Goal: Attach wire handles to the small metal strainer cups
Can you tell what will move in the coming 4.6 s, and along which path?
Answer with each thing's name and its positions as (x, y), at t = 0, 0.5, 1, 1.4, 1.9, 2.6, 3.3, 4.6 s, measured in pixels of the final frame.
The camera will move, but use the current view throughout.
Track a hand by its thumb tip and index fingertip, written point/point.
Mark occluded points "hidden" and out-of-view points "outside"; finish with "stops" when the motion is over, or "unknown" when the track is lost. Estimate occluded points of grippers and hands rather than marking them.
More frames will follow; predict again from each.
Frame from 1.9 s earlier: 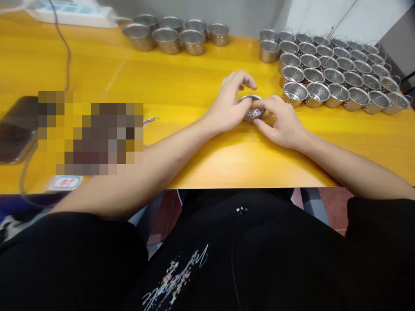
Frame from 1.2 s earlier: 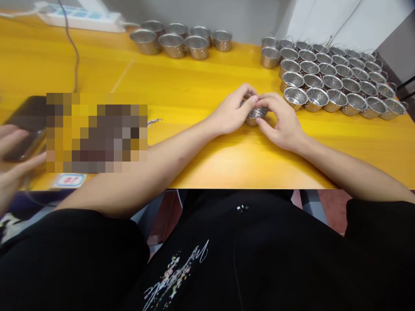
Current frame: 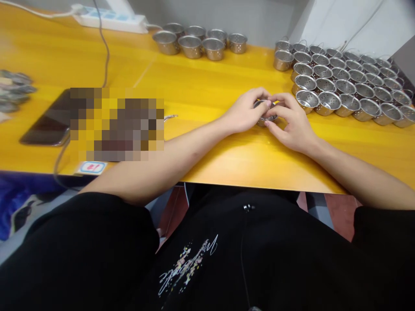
left hand: (270, 103)/(271, 105) (268, 109)/(271, 107) (268, 111)/(272, 106) (269, 112)/(271, 104) (269, 113)/(271, 107) (270, 113)/(272, 105) (273, 87)/(269, 104) (274, 83)/(271, 103)
right hand: (264, 125)/(264, 121) (264, 125)/(264, 122) (267, 125)/(263, 124) (265, 126)/(263, 125) (267, 126)/(263, 125) (267, 122)/(263, 126) (265, 122)/(258, 122) (261, 127)/(254, 128)

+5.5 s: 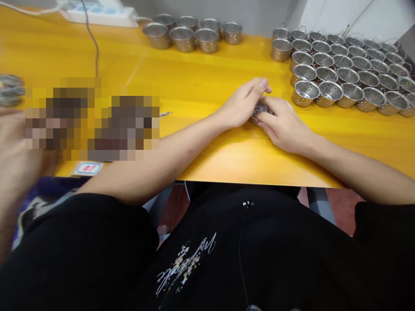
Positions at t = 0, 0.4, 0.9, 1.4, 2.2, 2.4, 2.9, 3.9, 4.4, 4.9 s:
small metal strainer cup: (261, 112) (261, 110) (260, 112) (263, 106) (261, 96) (261, 96) (262, 97) (264, 99) (267, 106) (267, 101)
thin wire handle: hidden hidden hidden (265, 104) (265, 90) (266, 89) (270, 90) (274, 96) (276, 100) (270, 99)
left hand: (274, 78)/(268, 96) (273, 78)/(269, 96) (274, 79)/(267, 98) (275, 79)/(269, 100) (279, 99)/(272, 84) (277, 110)/(274, 80) (267, 117)/(275, 82) (273, 115)/(280, 82) (271, 123)/(281, 71) (269, 120)/(277, 80)
right hand: (259, 121)/(246, 119) (260, 122)/(247, 120) (262, 123)/(245, 115) (266, 115)/(250, 107) (266, 123)/(259, 85) (265, 123)/(260, 83) (265, 122)/(258, 81) (263, 122)/(257, 79) (264, 123)/(254, 82) (268, 119)/(255, 88)

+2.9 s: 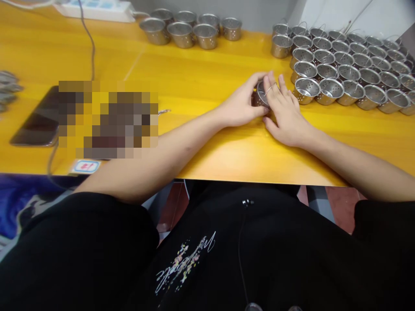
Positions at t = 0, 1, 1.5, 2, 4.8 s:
small metal strainer cup: (262, 94) (264, 97) (267, 103) (267, 98) (280, 59)
thin wire handle: (270, 87) (274, 93) (276, 97) (270, 97) hidden
left hand: (267, 115)/(275, 79) (273, 113)/(280, 79) (271, 121)/(281, 68) (269, 118)/(277, 77) unknown
right hand: (264, 120)/(258, 78) (262, 120)/(257, 77) (264, 121)/(253, 79) (268, 117)/(255, 85) (256, 121)/(246, 115)

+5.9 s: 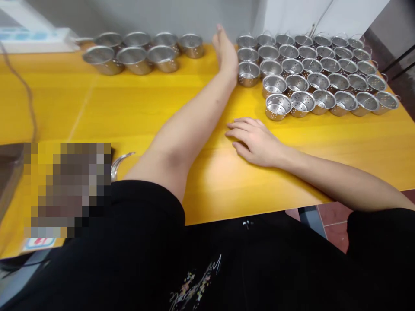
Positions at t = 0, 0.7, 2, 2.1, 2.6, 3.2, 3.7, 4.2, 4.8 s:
left hand: (214, 29)/(218, 33) (247, 44)/(238, 37) (207, 155)/(217, 136) (200, 170)/(212, 149) (207, 221)/(213, 186) (215, 211)/(216, 176) (211, 202)/(214, 177) (210, 193)/(214, 169) (231, 169)/(225, 144)
right hand: (235, 142)/(223, 136) (235, 141)/(226, 140) (235, 140)/(226, 137) (235, 140)/(226, 137) (237, 140)/(227, 137) (244, 155)/(245, 153) (247, 159)/(246, 155) (247, 157)/(249, 153) (233, 145)/(239, 149)

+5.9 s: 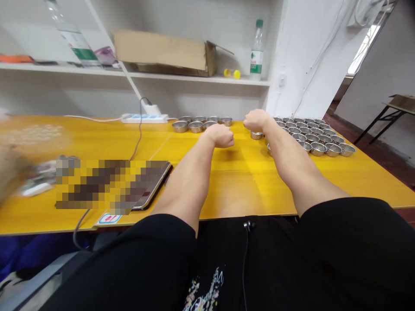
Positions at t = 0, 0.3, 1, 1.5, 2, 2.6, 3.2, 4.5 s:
left hand: (231, 140)/(227, 142) (229, 141)/(226, 143) (224, 130)/(219, 136) (220, 127)/(218, 135) (219, 126)/(221, 139) (221, 137)/(224, 144) (223, 138)/(223, 148) (237, 128)/(231, 152)

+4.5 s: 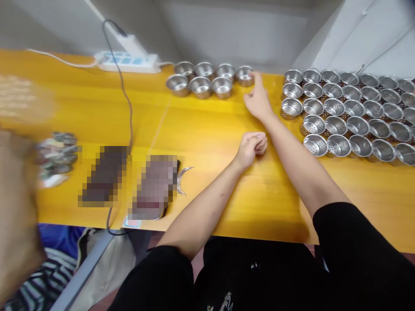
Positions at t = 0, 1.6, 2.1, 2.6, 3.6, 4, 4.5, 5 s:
small metal strainer cup: (245, 76) (258, 162) hidden hidden (258, 163) stops
thin wire handle: hidden hidden hidden (193, 163) (253, 142) (269, 139) (269, 143) (269, 151)
left hand: (270, 121)/(254, 149) (260, 136)/(258, 144) unknown
right hand: (246, 95)/(246, 80) (265, 164)/(265, 162) (211, 157)/(204, 158) (201, 159)/(199, 160) (224, 116)/(238, 127) (275, 147)/(282, 146) (270, 139)/(280, 147) (265, 167)/(275, 157)

